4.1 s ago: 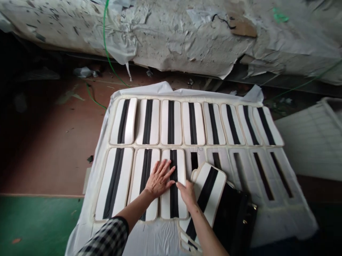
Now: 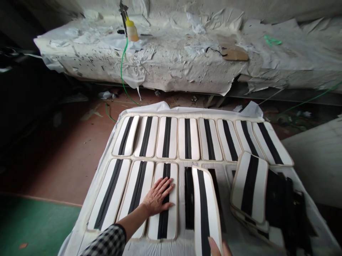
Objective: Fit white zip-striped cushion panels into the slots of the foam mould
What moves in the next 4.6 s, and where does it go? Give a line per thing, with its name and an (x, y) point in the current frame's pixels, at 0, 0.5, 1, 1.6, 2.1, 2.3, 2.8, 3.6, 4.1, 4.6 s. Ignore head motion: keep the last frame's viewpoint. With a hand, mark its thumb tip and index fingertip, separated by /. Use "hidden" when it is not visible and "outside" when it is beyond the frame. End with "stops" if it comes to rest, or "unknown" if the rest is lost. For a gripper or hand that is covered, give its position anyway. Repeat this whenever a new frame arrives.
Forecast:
white zip-striped cushion panel: (250, 186) (250, 186) (250, 186) (259, 183) (256, 185) (256, 186) (282, 188) (249, 222) (235, 204) (231, 202)
left hand: (172, 205)/(174, 185) (176, 200)/(177, 182) (183, 196)/(183, 178) (196, 196)/(198, 178) (196, 195)/(199, 178) (195, 196)/(197, 178) (204, 208)/(202, 178) (205, 208)/(205, 180) (209, 199)/(207, 179) (216, 193)/(215, 177)

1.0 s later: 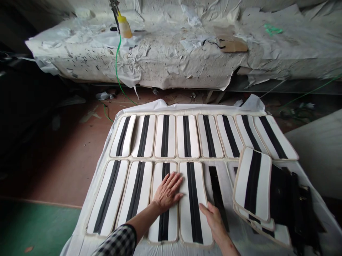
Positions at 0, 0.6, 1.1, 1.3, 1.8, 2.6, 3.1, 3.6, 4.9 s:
white zip-striped cushion panel: (253, 183) (263, 181) (260, 183) (260, 184) (289, 186) (253, 224) (237, 204) (232, 202) (239, 204)
white zip-striped cushion panel: hidden hidden hidden hidden (260, 185) (260, 185) (260, 185) (260, 185) (337, 228)
left hand: (184, 196)/(184, 178) (197, 196)/(199, 177) (197, 195)/(200, 177) (196, 196)/(198, 177) (206, 208)/(204, 177) (207, 207)/(207, 179) (211, 198)/(208, 178) (218, 192)/(216, 175) (221, 195)/(220, 176)
right hand: (200, 204)/(197, 202) (249, 198)/(252, 193) (262, 177)/(243, 170) (250, 170)/(240, 168) (283, 179)/(278, 184) (252, 221)/(247, 223) (234, 193)/(228, 194) (227, 191)/(227, 195) (322, 209)/(324, 215)

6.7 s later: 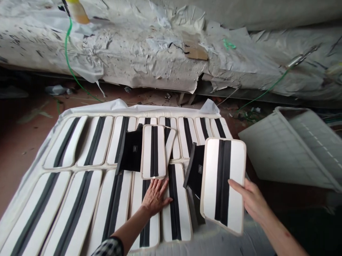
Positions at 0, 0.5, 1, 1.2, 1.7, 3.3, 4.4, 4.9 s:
white zip-striped cushion panel: (223, 183) (247, 200) (222, 204) (213, 205) (204, 198) (200, 195) (202, 201) (202, 201)
white zip-striped cushion panel: (154, 151) (154, 151) (154, 151) (154, 151) (154, 151) (154, 151) (195, 165) (216, 181)
left hand: (171, 198)/(168, 179) (181, 203)/(180, 182) (187, 193)/(185, 174) (187, 192)/(185, 173) (191, 192)/(186, 173) (197, 203)/(195, 184) (195, 202)/(194, 186) (205, 194)/(202, 176)
right hand: (229, 179)/(226, 173) (252, 204)/(252, 205) unknown

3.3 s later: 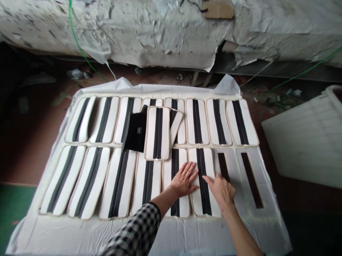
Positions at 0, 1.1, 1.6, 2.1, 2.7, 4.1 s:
white zip-striped cushion panel: (158, 133) (199, 151) (223, 171) (243, 187) (238, 186) (235, 184)
left hand: (199, 189)/(199, 170) (197, 187)/(198, 172) (209, 181)/(208, 163) (222, 177)/(219, 160) (228, 176)/(227, 159) (231, 178)/(232, 164)
right hand: (207, 176)/(216, 180) (209, 177)/(211, 175) unknown

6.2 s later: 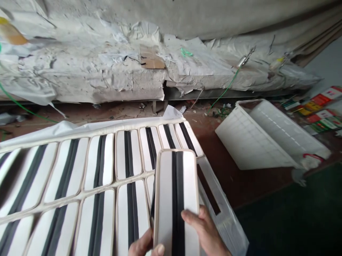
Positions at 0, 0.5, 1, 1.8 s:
white zip-striped cushion panel: (177, 205) (203, 201) (222, 199) (213, 189)

